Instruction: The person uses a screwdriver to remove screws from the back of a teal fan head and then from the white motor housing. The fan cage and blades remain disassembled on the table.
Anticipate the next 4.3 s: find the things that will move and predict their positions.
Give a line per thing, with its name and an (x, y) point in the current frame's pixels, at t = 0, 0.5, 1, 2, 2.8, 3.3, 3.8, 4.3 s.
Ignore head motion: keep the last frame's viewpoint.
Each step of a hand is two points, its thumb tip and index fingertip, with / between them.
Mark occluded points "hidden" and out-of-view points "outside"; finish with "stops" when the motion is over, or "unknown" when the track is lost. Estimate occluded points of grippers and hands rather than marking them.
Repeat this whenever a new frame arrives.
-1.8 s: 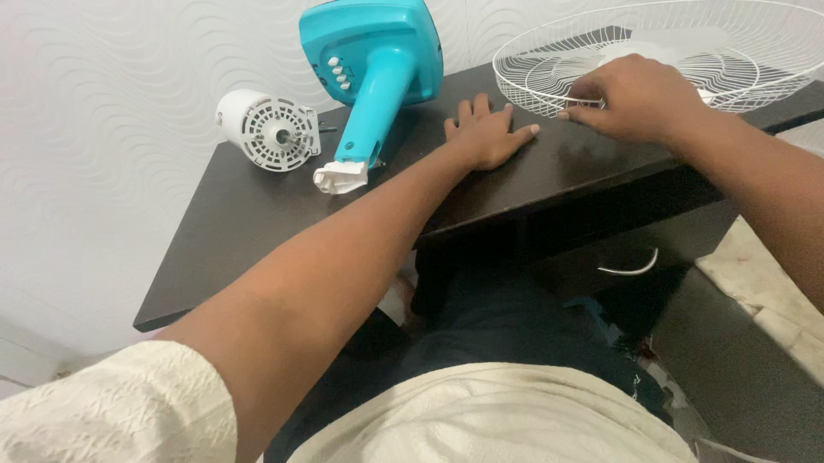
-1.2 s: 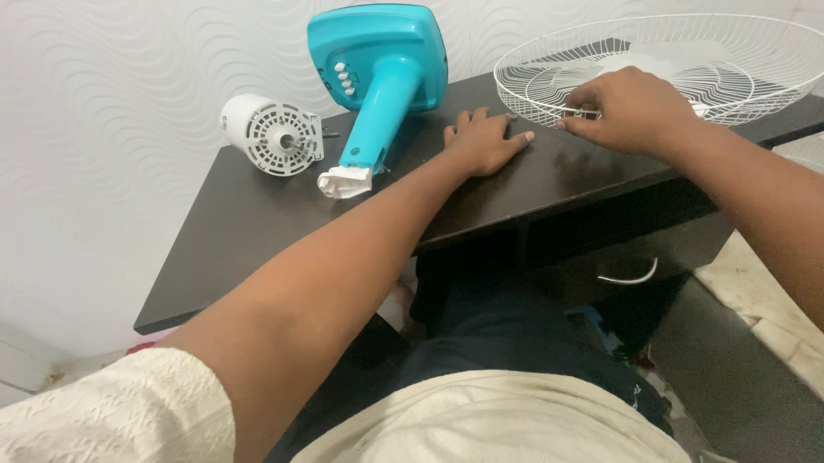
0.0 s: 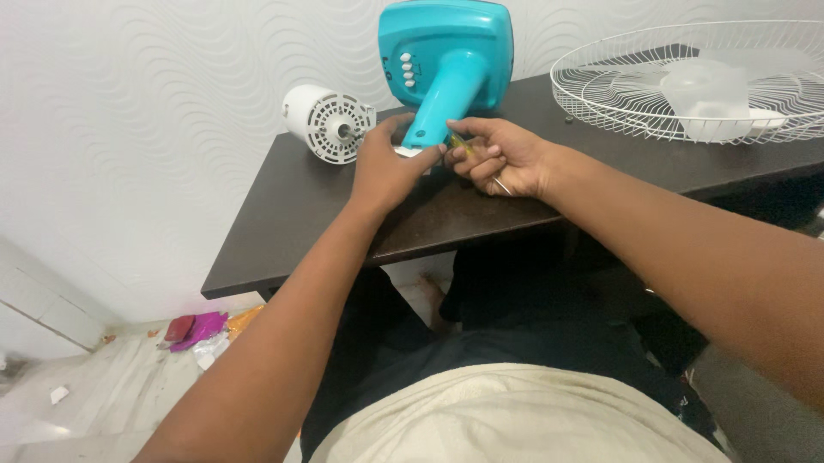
teal fan stand: (455, 75) (455, 76) (456, 73) (447, 52) (451, 59) (444, 48) (446, 54) (446, 54)
white plastic neck bracket: (408, 154) (413, 155) (408, 144) (392, 136) (398, 142) (390, 138) stops
left hand: (439, 149)/(413, 119) (436, 150)/(408, 125) (434, 136)/(408, 119) (421, 117)/(399, 113) (431, 123)/(406, 118) (420, 114)/(397, 115) stops
right hand: (453, 121)/(451, 146) (451, 126)/(453, 147) (449, 129)/(447, 146) (442, 156)/(438, 152) (452, 135)/(455, 155) (437, 141)/(436, 140) (448, 122)/(444, 142) (438, 153)/(443, 131)

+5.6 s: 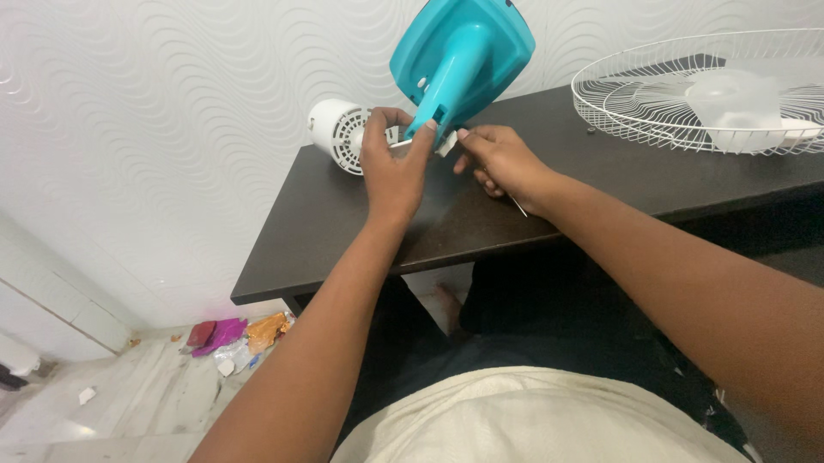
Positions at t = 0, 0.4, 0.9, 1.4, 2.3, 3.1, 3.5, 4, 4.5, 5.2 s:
teal fan stand: (462, 62) (457, 57) (470, 62) (450, 55) (459, 59) (447, 56) (446, 55) (455, 58) (459, 56) (465, 59)
yellow-handled screwdriver: (503, 189) (489, 156) (504, 180) (501, 185) (496, 181) (496, 170) (506, 188) (495, 170) (504, 182) (495, 178)
white plastic neck bracket: (400, 145) (398, 145) (417, 153) (397, 147) (403, 148) (394, 146) (394, 146) (400, 146) (401, 149) (407, 151)
small white wing knob: (447, 144) (447, 142) (468, 148) (447, 137) (450, 145) (447, 137) (444, 137) (447, 137) (451, 143) (453, 147)
left hand: (430, 123)/(410, 126) (426, 122)/(407, 124) (448, 130)/(425, 127) (422, 119)/(406, 125) (432, 124)/(412, 127) (418, 119)/(403, 126) (417, 119)/(404, 126) (425, 122)/(409, 127) (428, 125)/(410, 129) (432, 129)/(412, 130)
right hand: (462, 131)/(457, 155) (444, 167)/(454, 138) (467, 135)/(465, 159) (456, 128)/(447, 160) (463, 132)/(457, 157) (445, 153)/(457, 128) (460, 129)/(457, 148) (447, 140)/(458, 135) (461, 125)/(467, 130) (457, 126)/(457, 167)

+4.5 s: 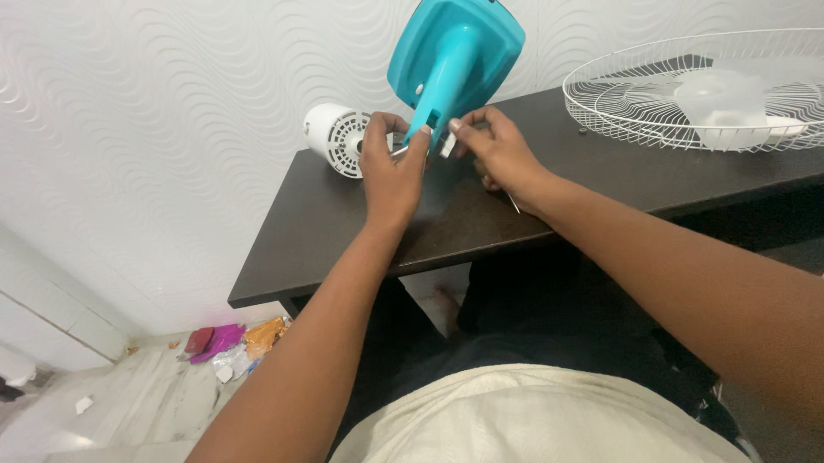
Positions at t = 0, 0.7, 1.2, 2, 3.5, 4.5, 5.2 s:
yellow-handled screwdriver: (501, 184) (493, 179) (500, 181) (488, 173) (495, 179) (488, 166) (487, 179)
right hand: (457, 128)/(463, 133) (454, 128)/(454, 169) (457, 139)/(457, 146) (449, 143)/(446, 163) (462, 157)/(453, 153) (442, 145)/(440, 155) (461, 154)/(453, 161)

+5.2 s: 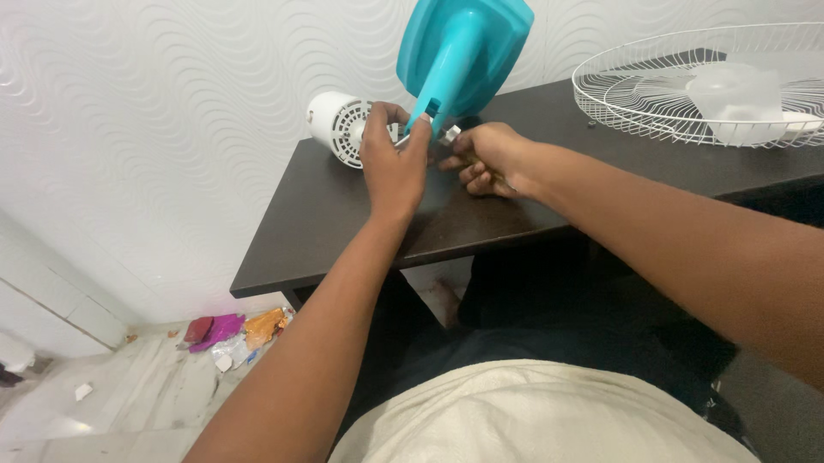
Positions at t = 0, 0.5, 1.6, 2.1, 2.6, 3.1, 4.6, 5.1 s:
teal fan stand: (460, 49) (452, 47) (475, 54) (462, 48) (470, 52) (463, 54) (442, 58) (461, 49)
yellow-handled screwdriver: (489, 172) (496, 172) (495, 167) (506, 173) (485, 174) stops
small white wing knob: (452, 132) (446, 134) (467, 142) (455, 133) (458, 141) (454, 139) (445, 131) (454, 134)
left hand: (422, 116)/(406, 123) (417, 115)/(404, 126) (438, 125)/(416, 126) (426, 119)/(409, 123) (433, 121)/(412, 122) (428, 118)/(407, 121) (409, 127)/(399, 135) (423, 124)/(406, 125)
right hand: (464, 146)/(455, 154) (461, 113)/(460, 144) (450, 130)/(463, 146) (449, 130)/(450, 151) (454, 123)/(451, 150) (442, 132)/(439, 163) (435, 139)/(443, 139) (441, 146)/(439, 145)

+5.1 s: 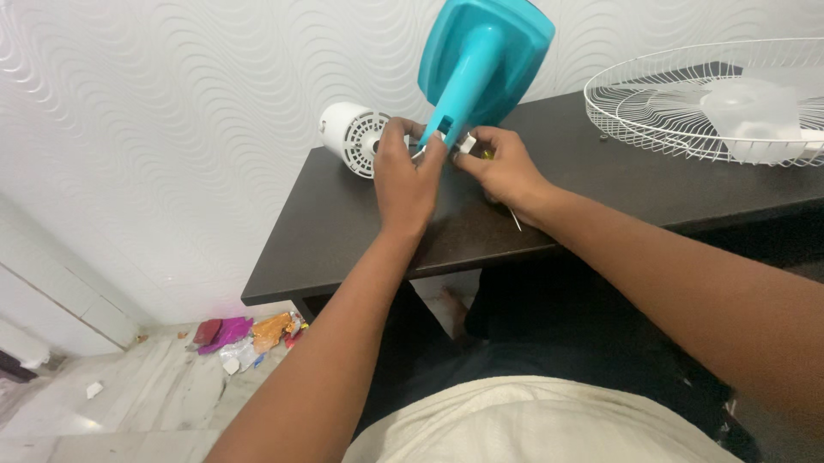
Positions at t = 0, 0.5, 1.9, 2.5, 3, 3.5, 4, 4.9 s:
yellow-handled screwdriver: (502, 189) (509, 204) (504, 179) (518, 195) (514, 194) (513, 179) (504, 176) (515, 197)
white plastic neck bracket: (418, 154) (433, 161) (409, 159) stops
small white wing knob: (467, 144) (477, 153) (458, 152) (454, 150) stops
left hand: (437, 134)/(421, 135) (451, 143)/(428, 145) (426, 137)/(414, 135) (422, 135)/(412, 138) (421, 133)/(412, 136) (420, 136)/(412, 140) stops
right hand: (454, 155)/(452, 155) (460, 159)/(458, 166) (466, 146)/(464, 166) (444, 156)/(458, 173) (441, 161)/(454, 150) (466, 138)/(463, 152) (455, 131)/(454, 147) (443, 155)/(462, 142)

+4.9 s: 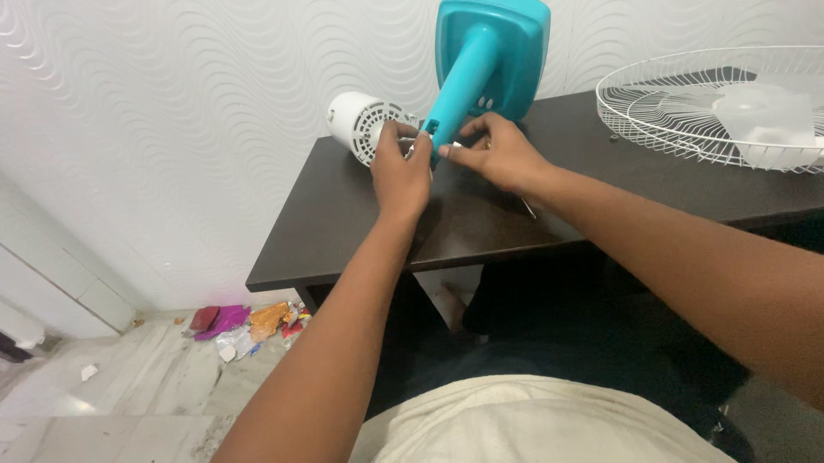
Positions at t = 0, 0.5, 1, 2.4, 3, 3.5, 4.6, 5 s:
teal fan stand: (478, 64) (478, 63) (507, 77) (515, 96) (526, 71) (520, 73) (511, 92) (513, 91)
yellow-handled screwdriver: (519, 194) (506, 187) (513, 161) (508, 176) (480, 145) (454, 117) hidden hidden
white plastic neck bracket: (408, 152) (407, 152) (409, 159) (414, 160) (420, 159) (416, 165) (418, 186) (420, 152)
small white wing knob: (456, 147) (453, 149) (460, 181) stops
small metal bolt: hidden hidden hidden (431, 137) (433, 139) (435, 141) (464, 127) (464, 119)
left hand: (423, 135)/(414, 137) (422, 135)/(414, 138) (433, 146)/(415, 132) (412, 141)/(417, 149) (422, 148)/(425, 153) (426, 152)/(422, 154) (413, 170)/(414, 174) (434, 151)/(419, 137)
right hand: (448, 150)/(467, 137) (469, 126)/(466, 152) (456, 103)/(468, 134) (474, 113)/(471, 134) (440, 136)/(449, 110) (438, 145)/(436, 134) (465, 134)/(476, 117) (470, 125)/(482, 117)

